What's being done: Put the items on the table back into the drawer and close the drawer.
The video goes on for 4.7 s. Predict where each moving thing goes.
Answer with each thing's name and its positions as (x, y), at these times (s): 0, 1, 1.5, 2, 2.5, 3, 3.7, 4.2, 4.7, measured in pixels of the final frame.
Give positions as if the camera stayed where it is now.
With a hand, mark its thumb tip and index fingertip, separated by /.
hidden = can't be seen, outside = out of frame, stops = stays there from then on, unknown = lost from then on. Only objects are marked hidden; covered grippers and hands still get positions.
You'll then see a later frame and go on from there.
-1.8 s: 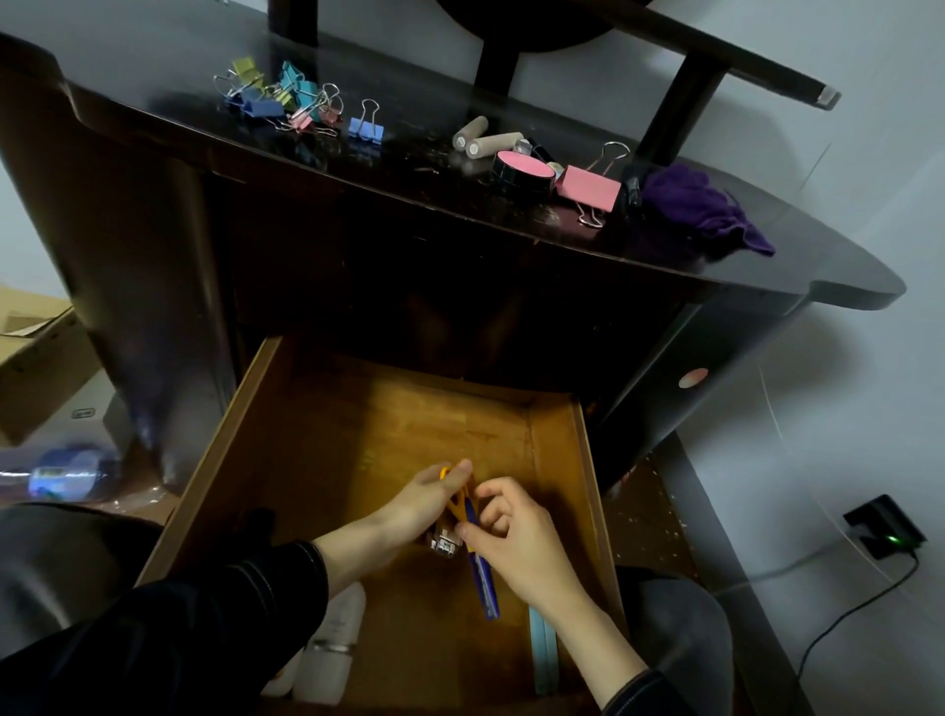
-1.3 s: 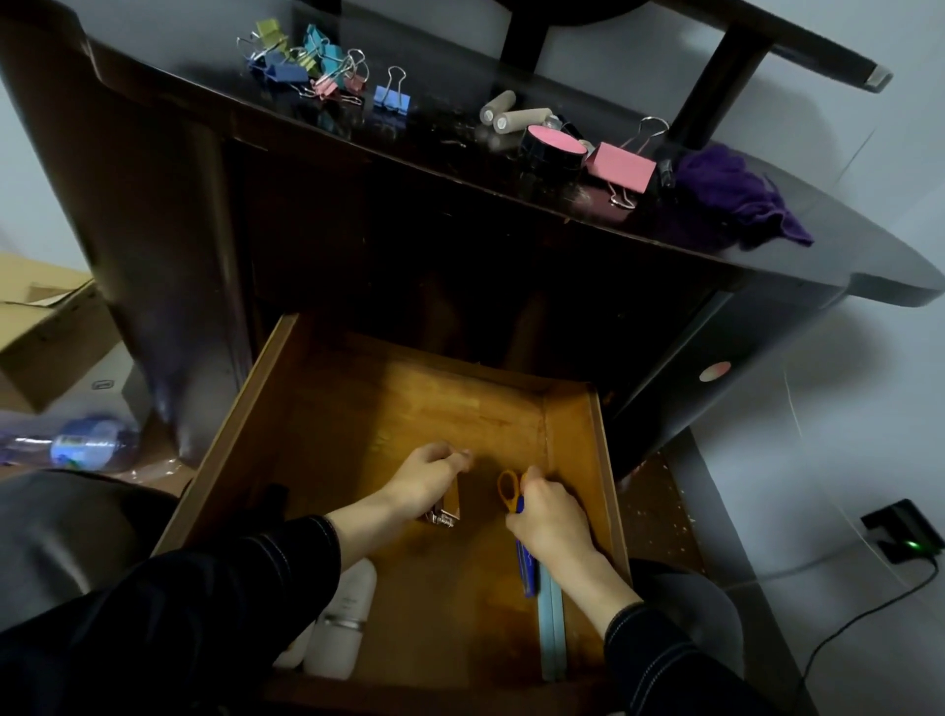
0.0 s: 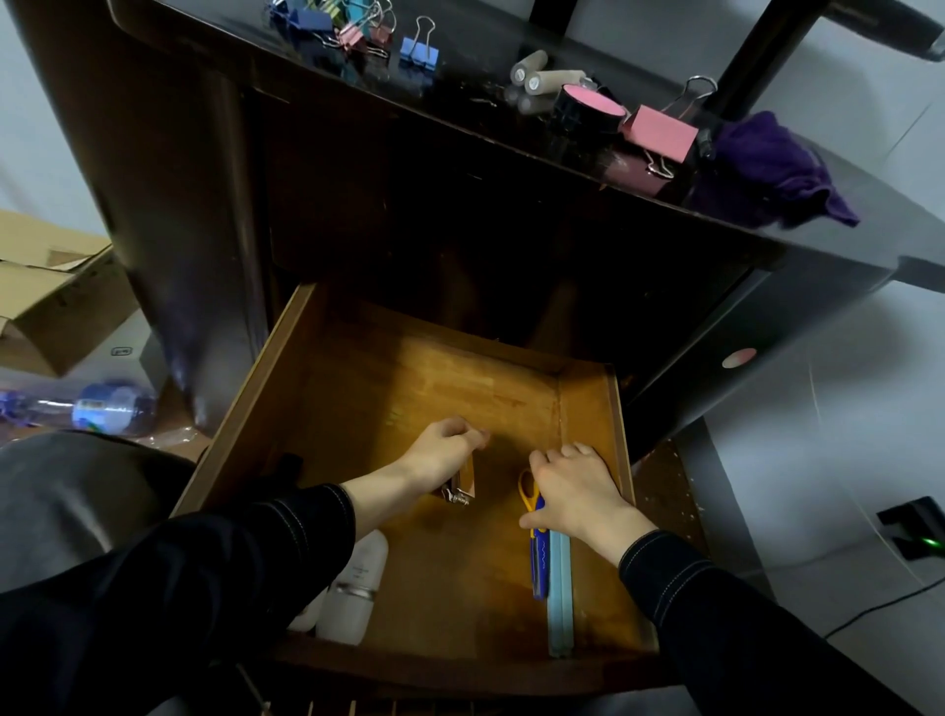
shiny metal stapler: (459, 478) (460, 478) (470, 481) (496, 548) (509, 584) (510, 602) (515, 589) (519, 594) (523, 602)
left hand: (485, 433)/(487, 442) (484, 437)/(483, 445) (464, 478)/(492, 442) (501, 538)/(504, 497) (516, 568)/(512, 523) (512, 574)/(508, 544) (524, 548)/(511, 532) (524, 553)/(510, 544) (531, 563)/(516, 560)
right hand: (519, 516)/(538, 461) (517, 489)/(543, 459) (528, 494)/(542, 471) (551, 480)/(551, 483) (553, 480)/(557, 490) stops

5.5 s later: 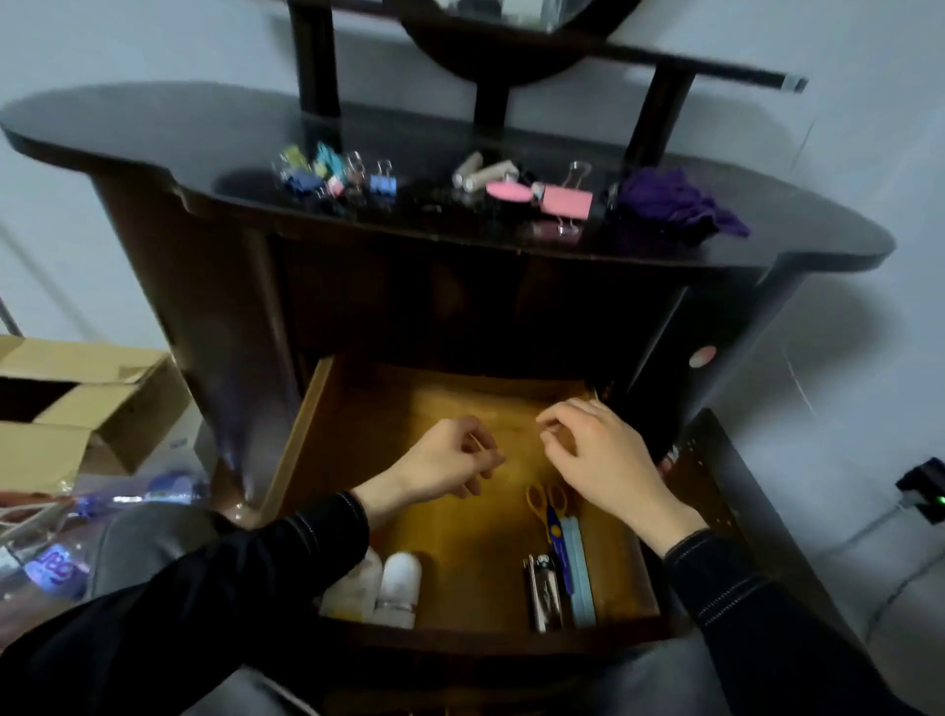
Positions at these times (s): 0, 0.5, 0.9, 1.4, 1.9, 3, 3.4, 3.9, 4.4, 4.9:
beige cosmetic pen: (468, 168) (468, 168) (480, 151) (495, 127) (468, 91) (511, 349) (497, 474) (514, 550) (520, 586) (518, 590)
white cosmetic pen: (490, 174) (490, 174) (501, 168) (489, 120) (457, 86) (492, 346) (485, 467) (448, 444) (437, 450) (437, 449)
black makeup brush: hidden hidden hidden (627, 175) (583, 131) (580, 315) (532, 440) (514, 490) (509, 517) (507, 528)
left hand: (502, 451)/(492, 452) (459, 163)/(467, 161) (512, 162)/(473, 164) (471, 154)/(473, 143) (460, 119)/(455, 118) (518, 361)/(526, 361) (498, 477)/(499, 476) (459, 451)/(461, 456) (446, 461)/(452, 463) (454, 462)/(451, 465)
right hand: (545, 430)/(538, 417) (551, 208)/(537, 199) (624, 181)/(610, 183) (615, 169)/(622, 172) (577, 135)/(576, 159) (539, 318)/(542, 332) (498, 445)/(498, 451) (493, 505)/(517, 508) (500, 538)/(521, 532) (504, 551)/(517, 546)

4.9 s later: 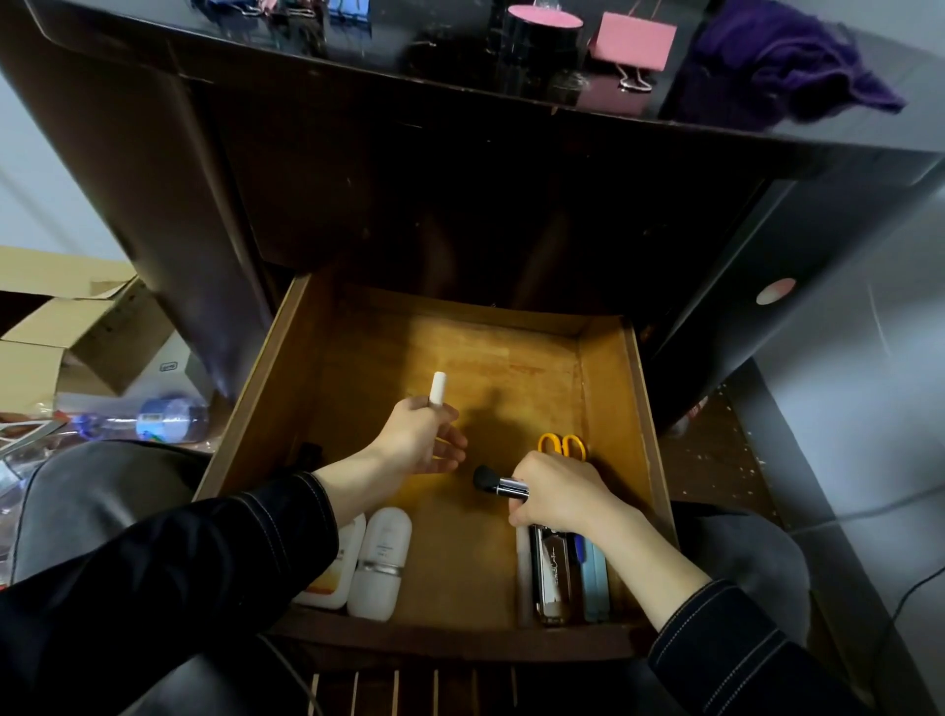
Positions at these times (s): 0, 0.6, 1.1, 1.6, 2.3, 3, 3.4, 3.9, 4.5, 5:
white cosmetic pen: (436, 396) (488, 499) (510, 539) (509, 570) stops
black makeup brush: (514, 489) (522, 431) (514, 461) (509, 484) (515, 443) (468, 490) (458, 505) (466, 506) (494, 565) (495, 566)
small silver tube with black cap: hidden hidden hidden hidden (517, 477) (448, 480) (447, 477) (420, 443) (452, 505) (472, 569)
left hand: (455, 412)/(451, 414) (506, 490)/(503, 494) (479, 506)/(482, 499) (491, 546)/(495, 548) (486, 421)/(489, 437) (469, 419)/(465, 433) (463, 420)/(461, 429) (420, 393)/(411, 397) (472, 450)/(460, 461) (481, 518)/(475, 504)
right hand: (509, 514)/(525, 510) (492, 442)/(486, 444) (501, 482)/(528, 483) (505, 516)/(527, 503) (487, 430)/(481, 454) (502, 464)/(496, 448) (483, 470)/(482, 460) (449, 462)/(452, 451) (481, 514)/(498, 505) (490, 512)/(490, 505)

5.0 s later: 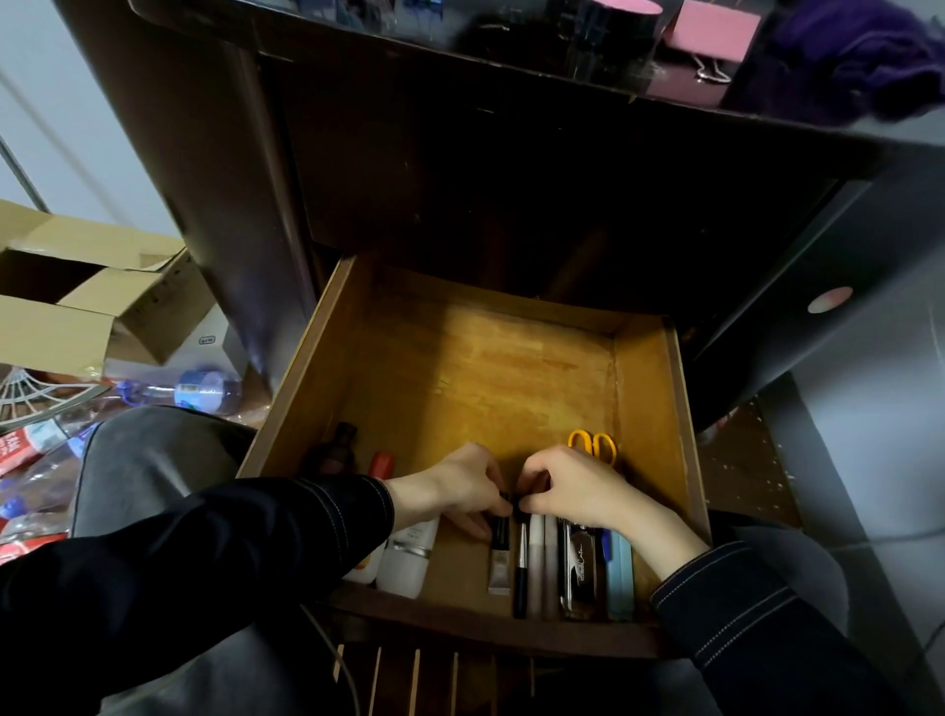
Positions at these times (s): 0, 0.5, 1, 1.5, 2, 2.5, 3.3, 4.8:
small silver tube with black cap: (499, 558) (508, 579) (507, 579) (507, 567) stops
bunch of small colorful binder clips: outside outside outside outside outside outside outside (512, 7)
round black jar with pink top: (625, 13) (625, 13) (625, 13) (625, 13) (625, 13) (640, 7) (621, 13) outside
left hand: (509, 508)/(503, 494) (506, 533)/(505, 513) (508, 532)/(504, 515) (524, 463)/(511, 461) (569, 79)/(571, 88) (632, 23)/outside (659, 21)/(636, 7) (560, 8)/(514, 1)
right hand: (518, 504)/(518, 497) (525, 500)/(527, 499) (524, 494)/(532, 502) (553, 434)/(549, 444) (719, 30)/outside (692, 2)/(701, 19) outside (723, 25)/outside

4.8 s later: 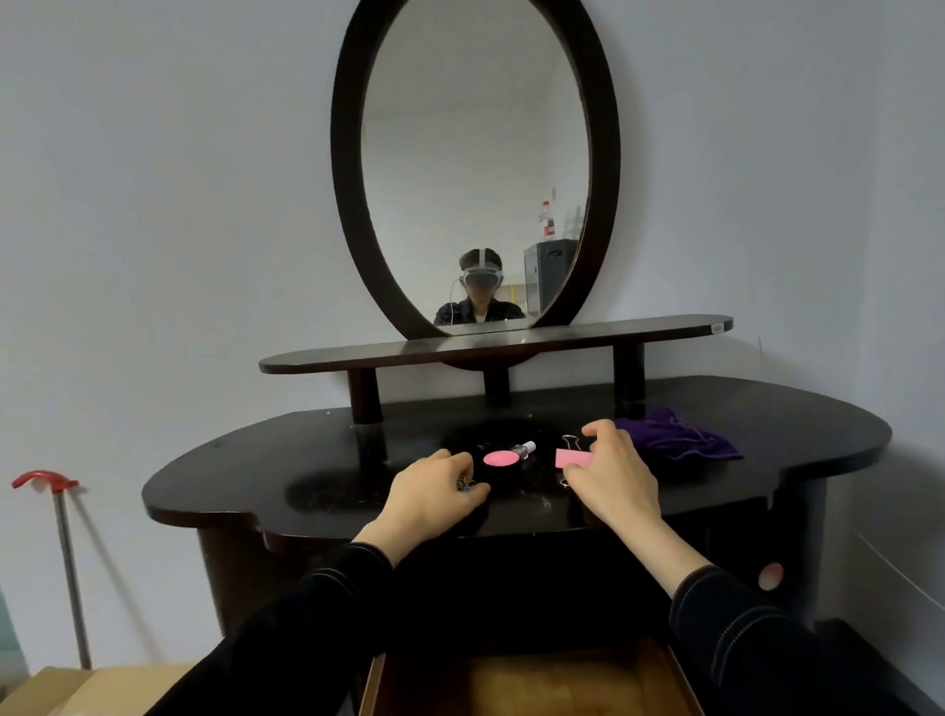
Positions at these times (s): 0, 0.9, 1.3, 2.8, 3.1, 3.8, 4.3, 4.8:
bunch of small colorful binder clips: (464, 481) (430, 466) (419, 452) outside outside outside outside outside
left hand: (487, 483)/(464, 484) (436, 432)/(428, 450) (415, 424)/(420, 434) outside outside outside outside outside
right hand: (571, 465)/(586, 427) (523, 469)/(515, 451) (414, 482)/(421, 456) outside outside outside outside outside

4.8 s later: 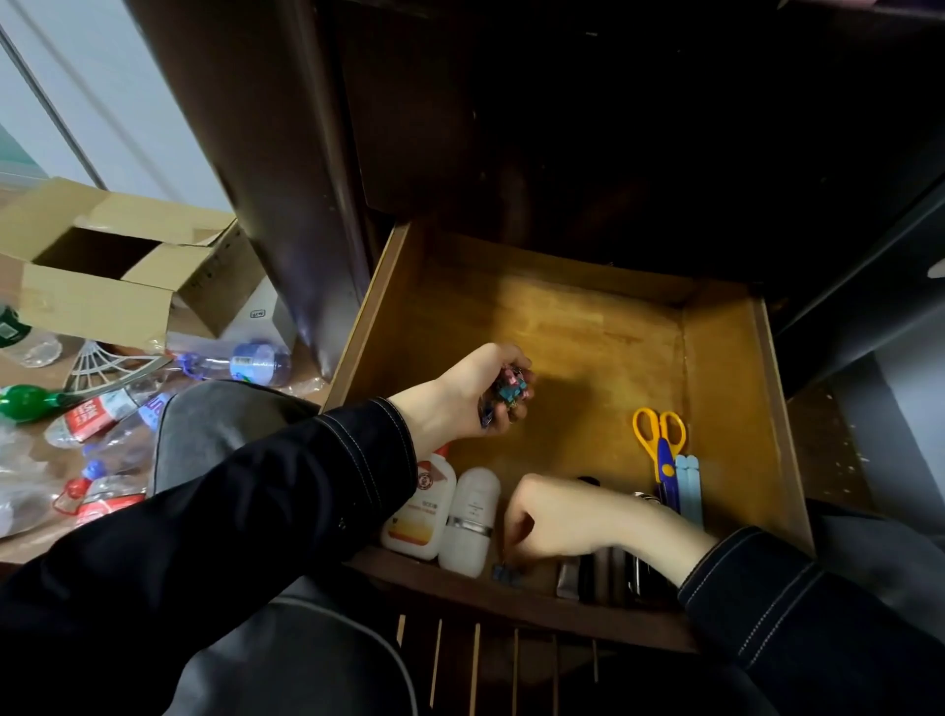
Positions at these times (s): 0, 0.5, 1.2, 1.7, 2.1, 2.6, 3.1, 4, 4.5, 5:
bunch of small colorful binder clips: (506, 391) (506, 395) (531, 408) (531, 401) (524, 390) (522, 385) (524, 393) (517, 398) (517, 398) (523, 405)
small pink binder clip: hidden hidden (566, 388) (577, 375) (586, 379) (584, 385) (572, 383) (536, 580) stops
left hand: (529, 375)/(529, 384) (519, 375)/(529, 392) (551, 382)/(555, 404) (556, 384)/(558, 395) (546, 371)/(545, 379) (540, 368)/(541, 375) (554, 377)/(551, 386) (547, 378)/(542, 391) (548, 380)/(543, 392) (550, 378)/(548, 397)
right hand: (515, 551)/(529, 553) (552, 382)/(551, 409) (564, 383)/(557, 372) (575, 377)/(571, 361) (593, 379)/(571, 357) (584, 397)/(567, 380) (567, 377)/(563, 389) (546, 557)/(566, 558) (536, 562)/(562, 569) (553, 390)/(555, 388)

